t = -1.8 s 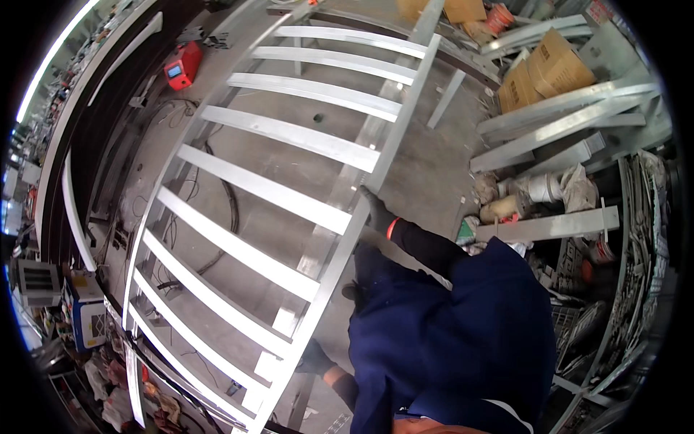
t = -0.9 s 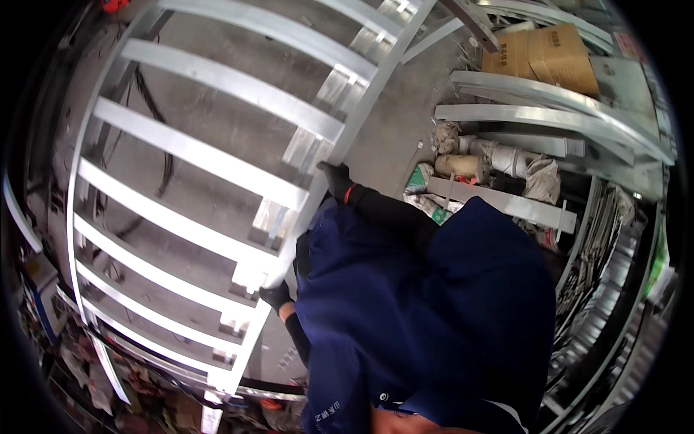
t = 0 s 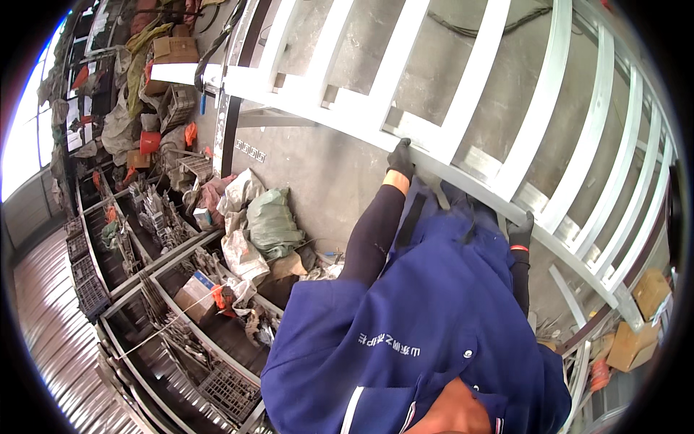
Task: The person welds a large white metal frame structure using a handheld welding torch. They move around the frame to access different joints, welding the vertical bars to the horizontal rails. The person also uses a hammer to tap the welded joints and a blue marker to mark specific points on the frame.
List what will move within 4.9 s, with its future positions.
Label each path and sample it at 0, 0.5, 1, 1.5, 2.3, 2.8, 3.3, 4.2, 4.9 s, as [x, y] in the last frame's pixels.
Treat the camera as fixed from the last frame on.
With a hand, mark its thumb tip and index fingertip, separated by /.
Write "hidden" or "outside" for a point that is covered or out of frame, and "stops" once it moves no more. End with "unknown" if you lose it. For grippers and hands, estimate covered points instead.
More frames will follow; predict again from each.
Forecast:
white metal railing frame: [504, 92] [520, 72] [385, 12] stops
welding torch with sleeved cable: [200, 82] [200, 82] [200, 82] [200, 82] [198, 85] [107, 92] [61, 146] [173, 49] [371, 22]
left hand: [406, 141]/[409, 145] [408, 164]/[408, 163] [286, 149]/[291, 149] [214, 105]/[219, 109] [222, 96]/[219, 96] [139, 79]/[139, 77] [102, 141]/[101, 125] [130, 95]/[138, 87] [364, 196]/[377, 135]
right hand: [520, 211]/[522, 207] [531, 214]/[520, 208] [445, 141]/[438, 146] [325, 141]/[338, 146] [287, 126]/[296, 132] [285, 114]/[298, 115] outside/[233, 12] [511, 128]/[536, 132] [327, 34]/[367, 19]

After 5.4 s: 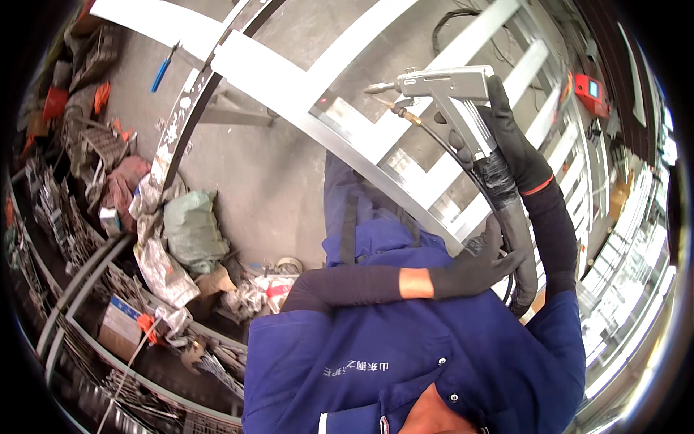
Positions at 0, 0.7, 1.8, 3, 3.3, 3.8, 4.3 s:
welding torch with sleeved cable: [464, 111] [356, 74] [345, 76] [364, 85] [367, 88] [435, 116] [436, 150]
left hand: [514, 255]/[502, 221] [454, 142]/[451, 142] [443, 133]/[442, 136] [457, 147]/[453, 152] [459, 151]/[457, 156] [508, 193]/[506, 199] [499, 210]/[495, 218]
right hand: [499, 78]/[442, 101] [379, 37]/[354, 76] [363, 45]/[346, 82] [375, 59]/[359, 95] [378, 61]/[363, 97] [451, 95]/[429, 133] [449, 129]/[429, 160]

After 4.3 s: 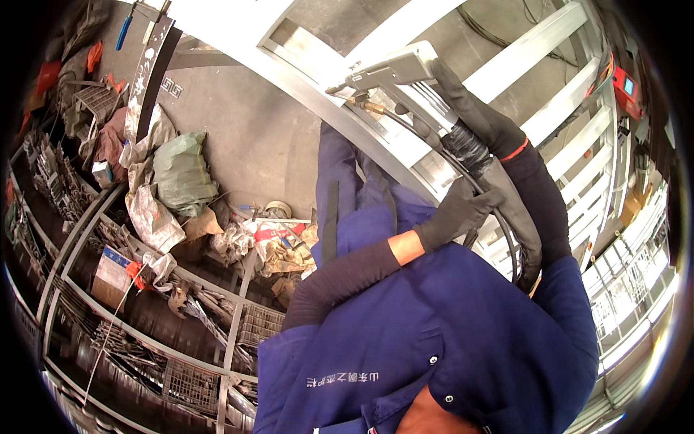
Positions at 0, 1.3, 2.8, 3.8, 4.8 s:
welding torch with sleeved cable: [415, 92] [402, 86] [424, 103] [485, 176] [476, 174]
left hand: [498, 193]/[491, 202] [496, 178]/[488, 191] [505, 194]/[499, 207] [528, 251]/[527, 240] [521, 235]/[515, 228]
right hand: [435, 63]/[406, 105] [422, 56]/[397, 98] [445, 95]/[427, 82] [514, 192]/[484, 158] [500, 170]/[469, 181]

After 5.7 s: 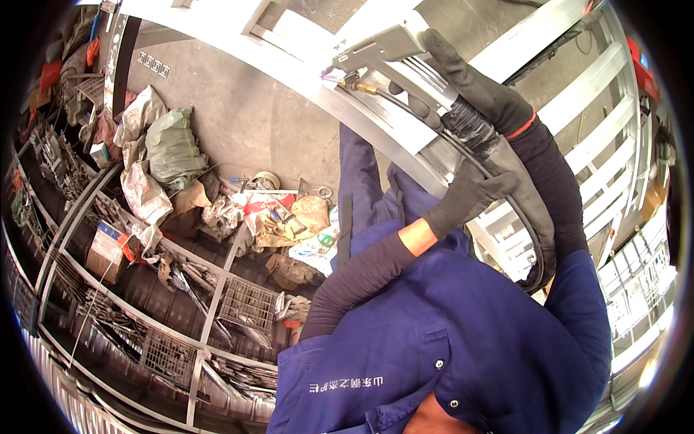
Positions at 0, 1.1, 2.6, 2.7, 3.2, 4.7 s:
welding torch with sleeved cable: [407, 74] [435, 91] [483, 161] [483, 162] [483, 164] [489, 187]
left hand: [512, 180]/[498, 161] [519, 206]/[512, 184] [539, 244]/[536, 234] [538, 244]/[536, 233] [538, 245]/[534, 231] [535, 260]/[532, 245]
right hand: [426, 72]/[395, 71] [478, 91]/[430, 93] [494, 165]/[472, 172] [494, 168]/[473, 171] [493, 179]/[476, 179] [501, 213]/[487, 205]

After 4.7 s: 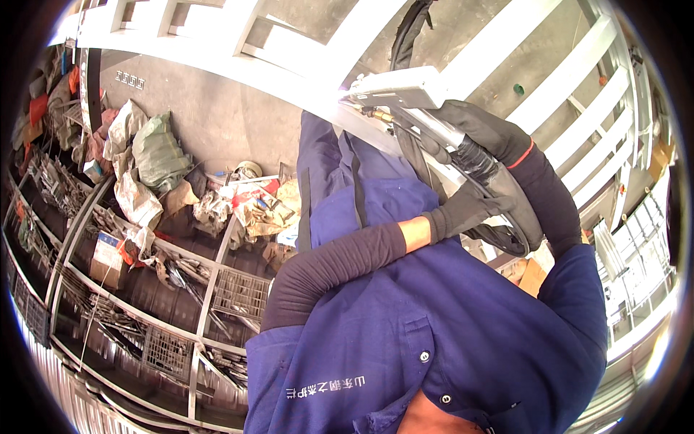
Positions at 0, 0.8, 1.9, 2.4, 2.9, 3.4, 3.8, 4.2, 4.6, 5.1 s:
welding torch with sleeved cable: [418, 112] [563, 328] [470, 136] [467, 138] [463, 133] [464, 133] [471, 142] [475, 145] [481, 150] [509, 186]
left hand: [512, 205]/[507, 187] [420, 145]/[391, 124] [502, 210]/[495, 204] [504, 212]/[497, 209] [505, 210]/[497, 207] [504, 209]/[498, 200] [505, 210]/[498, 208] [505, 209]/[497, 206] [508, 211]/[499, 206] [517, 225]/[523, 215]
right hand: [432, 136]/[415, 132] [538, 362]/[552, 319] [500, 170]/[478, 156] [495, 178]/[477, 157] [487, 163]/[466, 150] [487, 170]/[468, 153] [495, 167]/[473, 163] [498, 174]/[477, 161] [508, 180]/[488, 171] [527, 222]/[514, 213]

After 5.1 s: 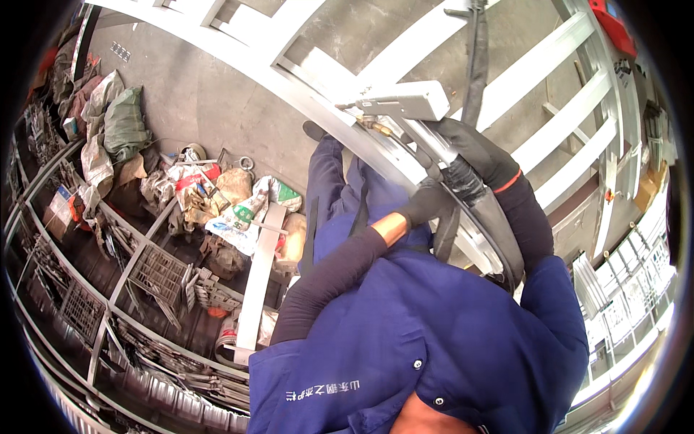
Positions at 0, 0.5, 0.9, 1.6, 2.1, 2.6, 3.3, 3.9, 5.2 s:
welding torch with sleeved cable: [418, 122] [411, 116] [410, 114] [415, 117] [422, 124] [429, 135] [571, 179] [543, 318] [472, 196]
left hand: [453, 202]/[462, 190] [449, 202]/[451, 187] [451, 196]/[446, 178] [454, 188]/[459, 176] [456, 198]/[453, 184] [454, 201]/[454, 194] [455, 196]/[455, 192] [344, 336]/[345, 329] [373, 285]/[378, 278]
right hand: [428, 138]/[408, 136] [423, 144]/[404, 138] [422, 143]/[405, 129] [424, 148]/[409, 137] [432, 152]/[416, 143] [442, 172]/[421, 148] [575, 222]/[557, 191] [551, 284]/[554, 260] [480, 203]/[462, 187]

